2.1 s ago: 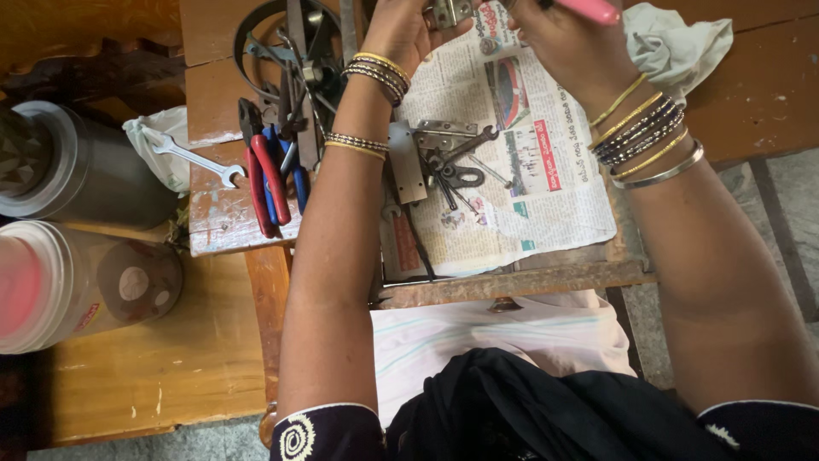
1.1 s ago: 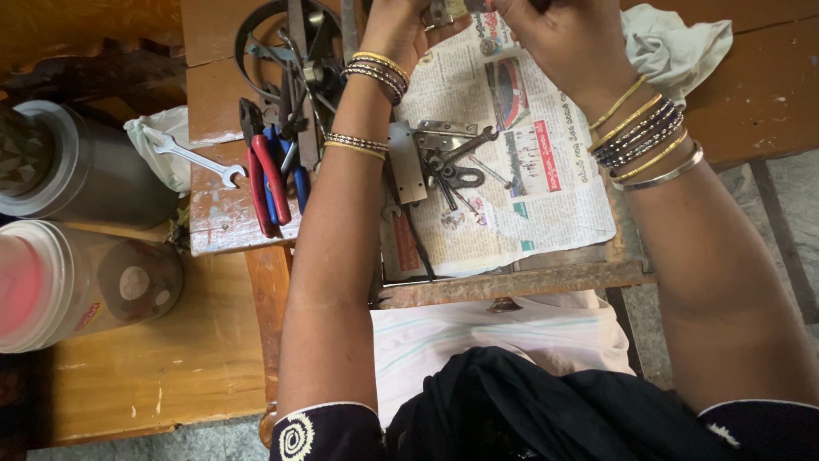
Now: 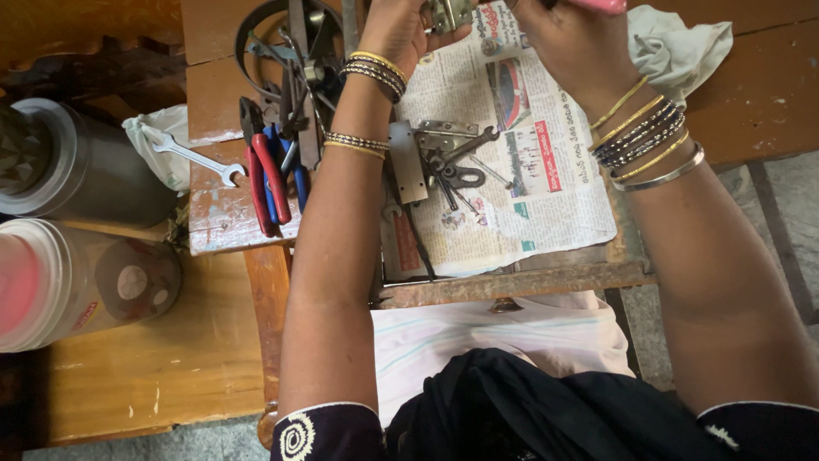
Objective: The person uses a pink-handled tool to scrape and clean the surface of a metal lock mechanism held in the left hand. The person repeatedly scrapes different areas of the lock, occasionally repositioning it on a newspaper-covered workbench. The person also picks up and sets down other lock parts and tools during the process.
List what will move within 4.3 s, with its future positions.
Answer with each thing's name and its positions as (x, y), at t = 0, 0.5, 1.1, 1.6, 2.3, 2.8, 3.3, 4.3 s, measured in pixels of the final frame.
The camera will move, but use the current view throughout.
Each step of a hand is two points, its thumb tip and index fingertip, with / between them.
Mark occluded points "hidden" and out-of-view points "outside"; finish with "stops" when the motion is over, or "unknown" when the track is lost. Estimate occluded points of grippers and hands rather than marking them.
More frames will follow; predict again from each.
pink-handled pliers: (596, 4) (587, 5) (560, 7) (560, 5) (542, 9) (542, 10) (544, 7) (596, 2)
right hand: (527, 2)/(531, 16) (522, 1)/(520, 10) (507, 7)/(509, 11) (510, 3)/(511, 6) (489, 2)/(495, 10) (499, 4)/(495, 4) (498, 4)/(506, 17) outside/(538, 20)

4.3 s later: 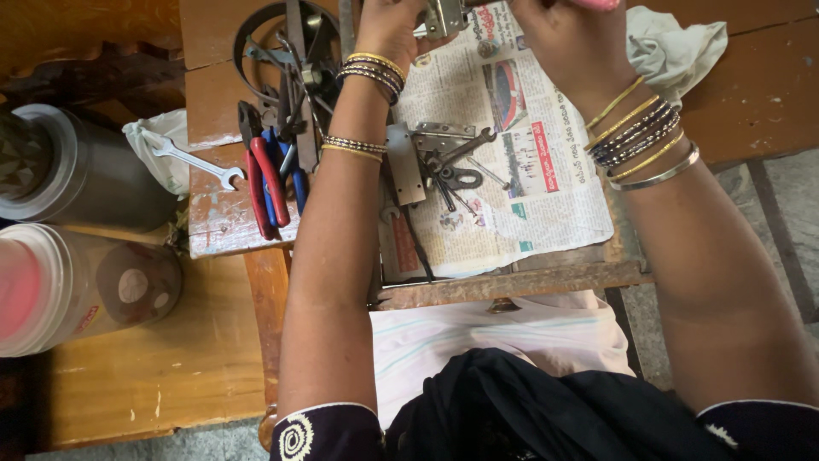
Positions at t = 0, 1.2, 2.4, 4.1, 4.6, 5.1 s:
pink-handled pliers: (591, 3) (521, 13) (525, 11) (556, 2) (505, 26) (499, 27)
metal lock mechanism: (443, 17) (440, 13) (443, 12) (432, 3) (428, 5) (424, 7)
right hand: outside/(534, 21) (478, 13)/(485, 20) (485, 12)/(492, 20) (503, 5)/(511, 22) (471, 29)/(472, 19) (466, 28)/(467, 16)

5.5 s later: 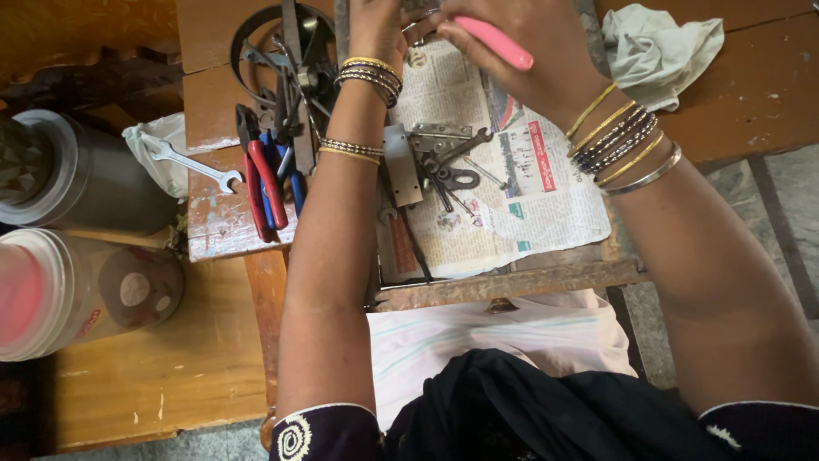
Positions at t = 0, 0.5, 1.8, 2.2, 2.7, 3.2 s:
pink-handled pliers: (486, 35) (490, 29) (529, 14) (520, 13) stops
metal lock mechanism: (418, 10) (420, 7) (432, 5) (431, 5) (435, 8) (436, 10)
right hand: (454, 32)/(454, 24) (457, 32)/(456, 15) (483, 3)/(483, 6) (479, 17)/(475, 15) (478, 10)/(480, 16) (478, 7)/(474, 6)

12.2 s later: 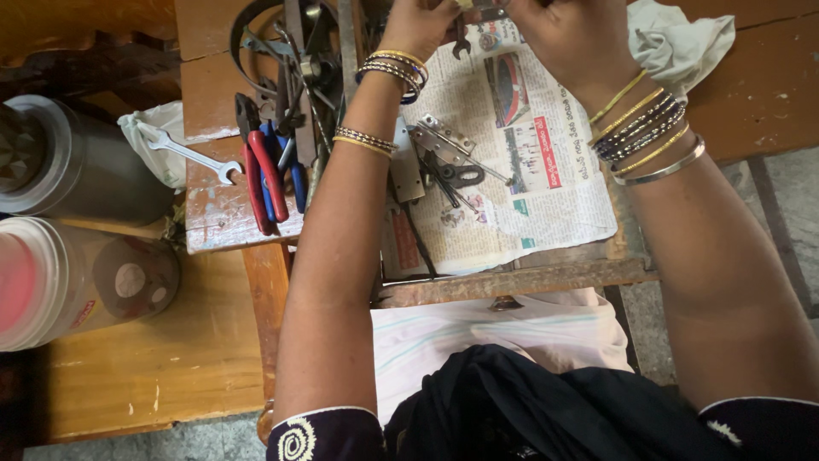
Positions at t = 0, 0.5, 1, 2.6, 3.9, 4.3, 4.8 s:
pink-handled pliers: hidden outside (577, 0) hidden (528, 13) (535, 10) hidden

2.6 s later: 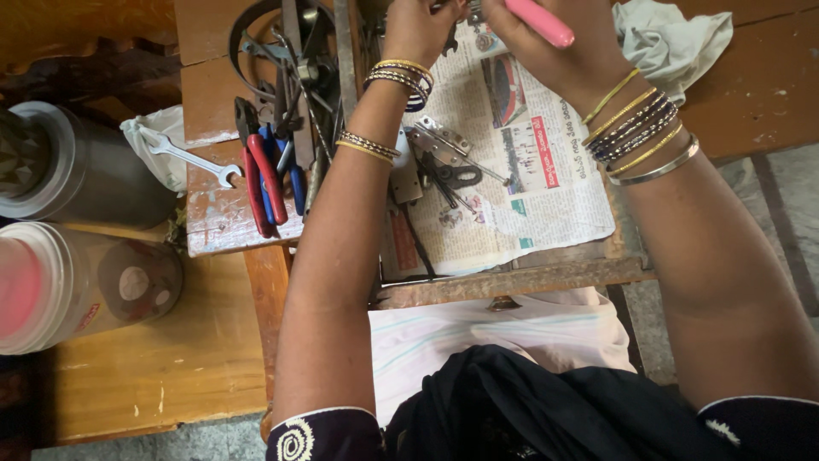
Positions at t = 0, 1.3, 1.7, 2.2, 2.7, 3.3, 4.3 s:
pink-handled pliers: hidden (525, 16) (531, 12) hidden hidden (530, 14) outside
left hand: outside (462, 2)/outside outside (465, 2)/outside (468, 1)/outside outside/(456, 0) outside/(431, 2)

